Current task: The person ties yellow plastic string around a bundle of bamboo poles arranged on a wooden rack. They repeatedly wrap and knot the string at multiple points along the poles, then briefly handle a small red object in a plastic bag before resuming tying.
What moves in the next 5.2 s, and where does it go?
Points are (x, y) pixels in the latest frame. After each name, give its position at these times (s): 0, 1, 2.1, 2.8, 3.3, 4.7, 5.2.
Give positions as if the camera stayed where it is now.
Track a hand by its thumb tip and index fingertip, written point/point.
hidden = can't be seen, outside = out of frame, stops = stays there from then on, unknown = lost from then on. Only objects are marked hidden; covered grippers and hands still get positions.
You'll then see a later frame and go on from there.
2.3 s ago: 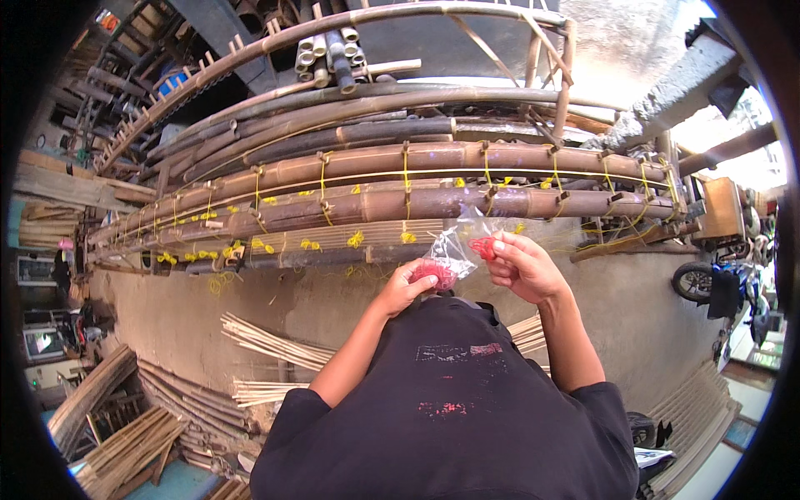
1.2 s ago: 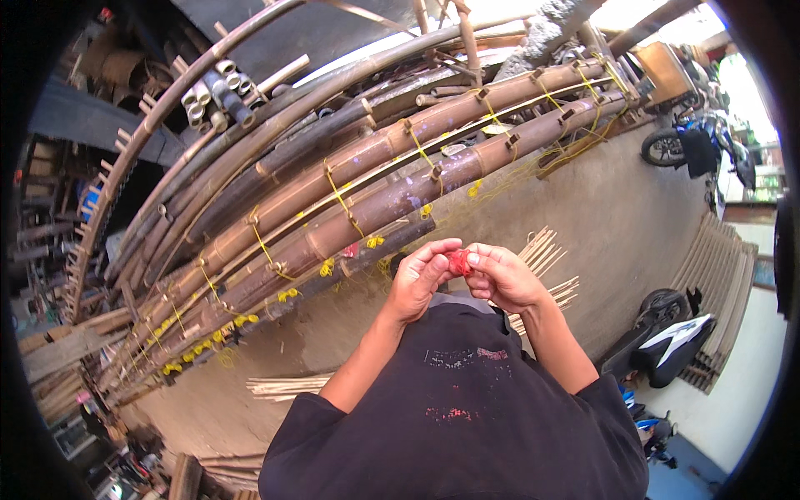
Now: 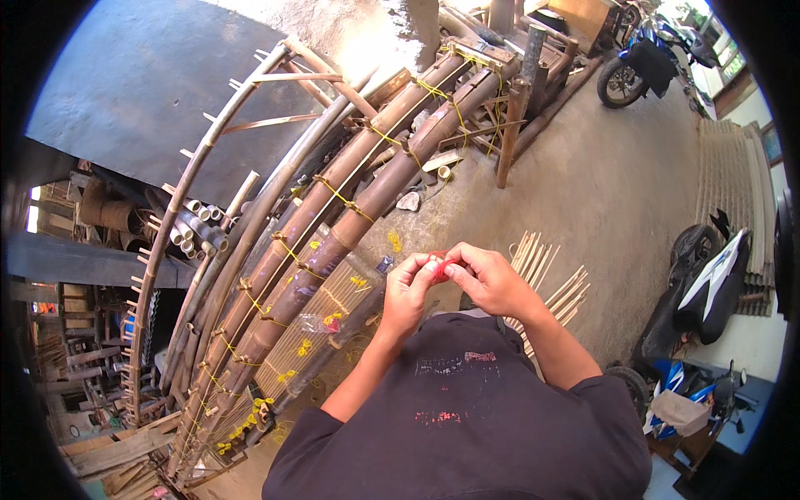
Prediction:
small bunch of red rubber bands: (439, 267) (466, 150) (450, 102) stops
yellow plastic string: hidden hidden (439, 107) (475, 143) (470, 140) (455, 154) (466, 153)
left hand: (432, 263)/(443, 261) (460, 155)/(463, 160) (466, 163)/(467, 166) (488, 132)/(479, 122) (480, 122)/(497, 130) (451, 114)/(464, 113) (475, 138)/(461, 133)
right hand: (450, 270)/(449, 266) (475, 151)/(472, 152) (440, 99)/(444, 102) (517, 157)/(523, 170) (519, 172)/(522, 182) (502, 154)/(502, 163) (487, 126)/(490, 139)

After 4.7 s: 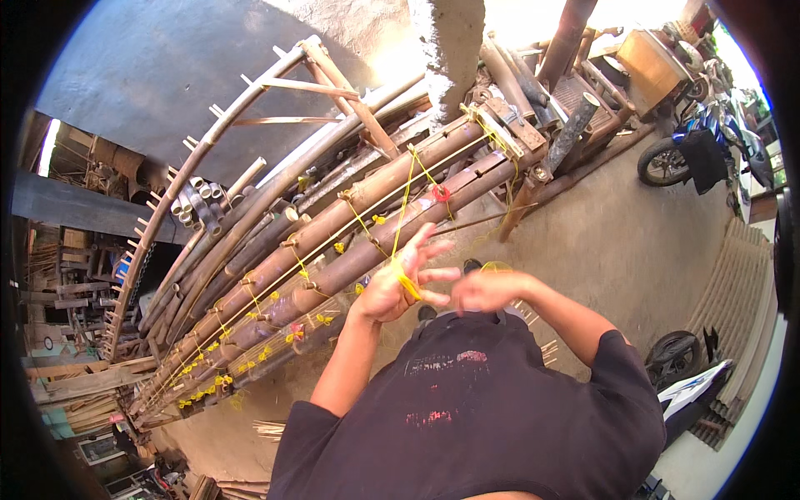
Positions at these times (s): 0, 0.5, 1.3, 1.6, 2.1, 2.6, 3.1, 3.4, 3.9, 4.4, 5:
yellow plastic string: (408, 284) (420, 286) (418, 285) (403, 279) (374, 253) (365, 256) (373, 266) (378, 267) (395, 259) (389, 242) (401, 216)
left hand: (411, 249)/(438, 232) (435, 273)/(433, 246) (404, 263)/(419, 273) (400, 287)/(409, 293) (384, 266)/(393, 246) (365, 256)/(376, 252) (371, 265)/(381, 261) (376, 265)/(387, 263) (394, 258)/(403, 252) (393, 250)/(401, 247) (391, 231)/(401, 232)
right hand: (463, 290)/(461, 297) (452, 266)/(451, 280) (436, 280)/(438, 276) (414, 275)/(402, 262) (390, 266)/(395, 263) (446, 200)/(450, 196) (452, 189)/(453, 185) (442, 182)/(443, 179) (409, 243)/(413, 238) (384, 302)/(357, 282) (426, 198)/(407, 230)

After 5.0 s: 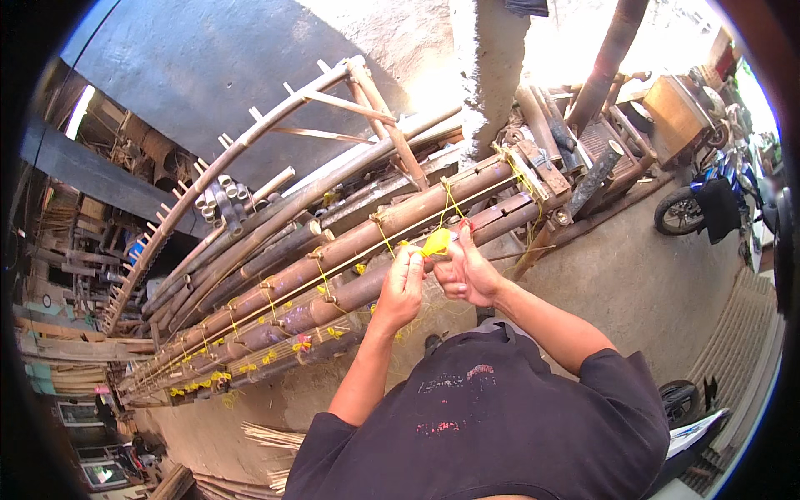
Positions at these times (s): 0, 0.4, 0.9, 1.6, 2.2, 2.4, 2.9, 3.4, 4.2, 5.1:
yellow plastic string: (432, 244) (463, 277) (426, 237) (448, 113) (442, 167) (441, 182) (435, 227) stops
yellow plastic string: hidden hidden hidden (392, 272) (434, 343) (446, 363) (448, 391) (446, 391) (440, 391) (433, 394)
left hand: (421, 257)/(429, 258) (448, 273)/(447, 283) (413, 246)/(418, 253) (373, 157)/(368, 152) (439, 360)/(451, 363) (458, 386)/(453, 370) (465, 383)/(485, 369) (461, 388)/(484, 372) (458, 382)/(449, 357) (450, 384)/(444, 355)
right hand: (457, 230)/(435, 258) (465, 222)/(451, 251) (436, 257)/(417, 267) (443, 292)/(444, 286) (452, 401)/(453, 402) (475, 378)/(478, 383) (486, 394)/(489, 398) (493, 386)/(495, 393) (490, 407)/(491, 412) (457, 377)/(463, 385)

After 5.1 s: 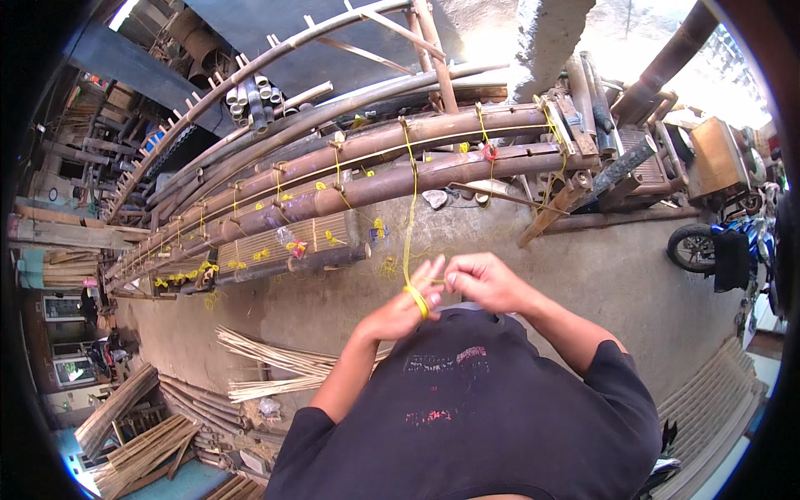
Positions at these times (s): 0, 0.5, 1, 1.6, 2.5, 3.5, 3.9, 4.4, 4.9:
yellow plastic string: (416, 297) (411, 310) (389, 304) (399, 214) (421, 200) (418, 201) (404, 191) (424, 222) (459, 259)
left hand: (437, 292)/(439, 263) (425, 294)/(445, 312) (391, 281)/(395, 292) (398, 213)/(411, 216) (422, 198)/(433, 200) (409, 207)/(419, 213) (394, 213)/(397, 224) (409, 231)/(414, 243) (445, 257)/(437, 239)
right hand: (449, 277)/(452, 291) (426, 294)/(406, 293) (399, 288)/(382, 271) (422, 216)/(419, 220) (493, 152)/(495, 151) (423, 177)/(419, 187) (417, 208)/(393, 229) (397, 229)/(402, 240) (481, 204)/(495, 198)

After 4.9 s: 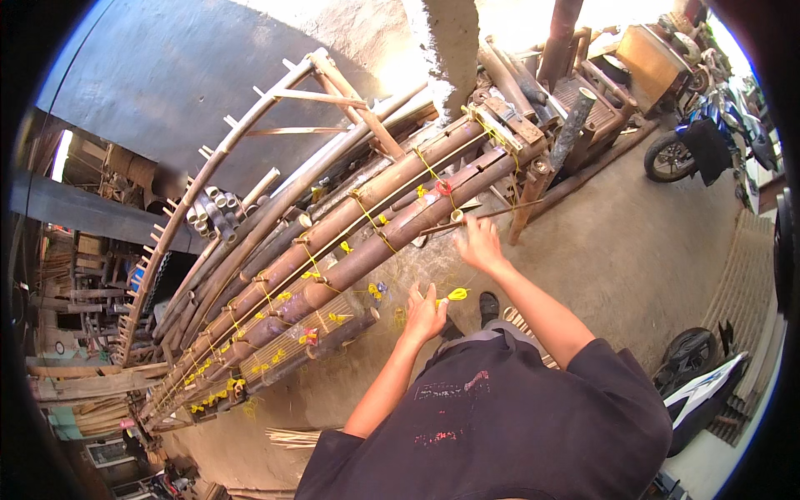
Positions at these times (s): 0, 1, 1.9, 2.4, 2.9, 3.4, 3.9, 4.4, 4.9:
yellow plastic string: (455, 212) (474, 305) (454, 336) (441, 332) (441, 324) (427, 338) (409, 305) (402, 280) (400, 253)
left hand: (444, 300)/(430, 287) (501, 303)/(497, 281) (469, 309)/(505, 310) (459, 306)/(488, 303) (458, 314)/(445, 286) (432, 323)/(468, 334) (406, 314)/(415, 321) (392, 283)/(407, 276) (397, 248)/(407, 249)
right hand: (455, 237)/(465, 225) (522, 336)/(522, 349) (502, 315)/(504, 324) (492, 324)/(494, 330) (485, 322)/(486, 333) (440, 334)/(434, 324) (406, 286)/(407, 276) (413, 286)/(420, 288) (451, 192)/(446, 195)

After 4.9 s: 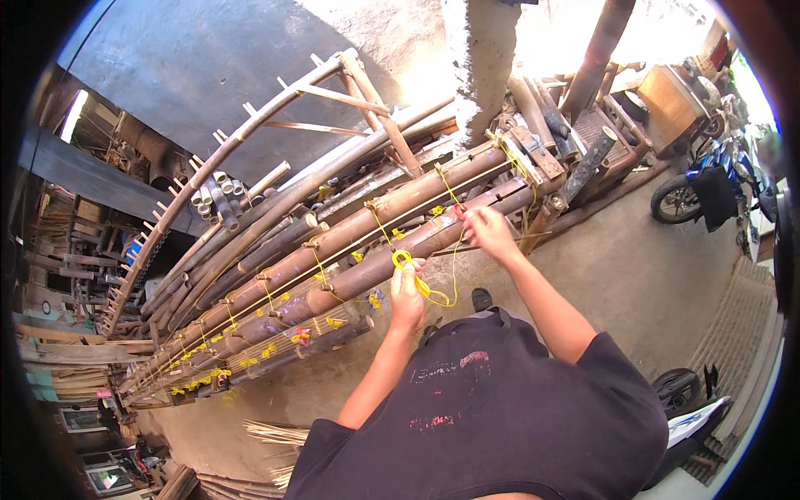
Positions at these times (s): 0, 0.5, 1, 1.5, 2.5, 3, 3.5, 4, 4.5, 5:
yellow plastic string: (411, 271) (419, 280) (417, 269) (429, 265) (453, 258) (505, 257) (505, 257) (505, 257) (505, 257) hidden
left hand: (410, 266)/(420, 269) (416, 271)/(427, 274) (414, 264)/(424, 264) (432, 275)/(442, 279) (451, 282)/(454, 295) (493, 288)/(495, 297) (503, 295)/(492, 287) (502, 281)/(494, 274) (477, 278)/(471, 270) (476, 154)/(478, 158)
right hand: (469, 216)/(463, 218) (471, 199)/(472, 197) (437, 247)/(437, 246) (424, 270)/(419, 269) (478, 277)/(456, 299) (499, 265)/(490, 275) (517, 158)/(518, 157) (508, 143)/(509, 141) (498, 129)/(502, 140) (514, 153)/(507, 159)

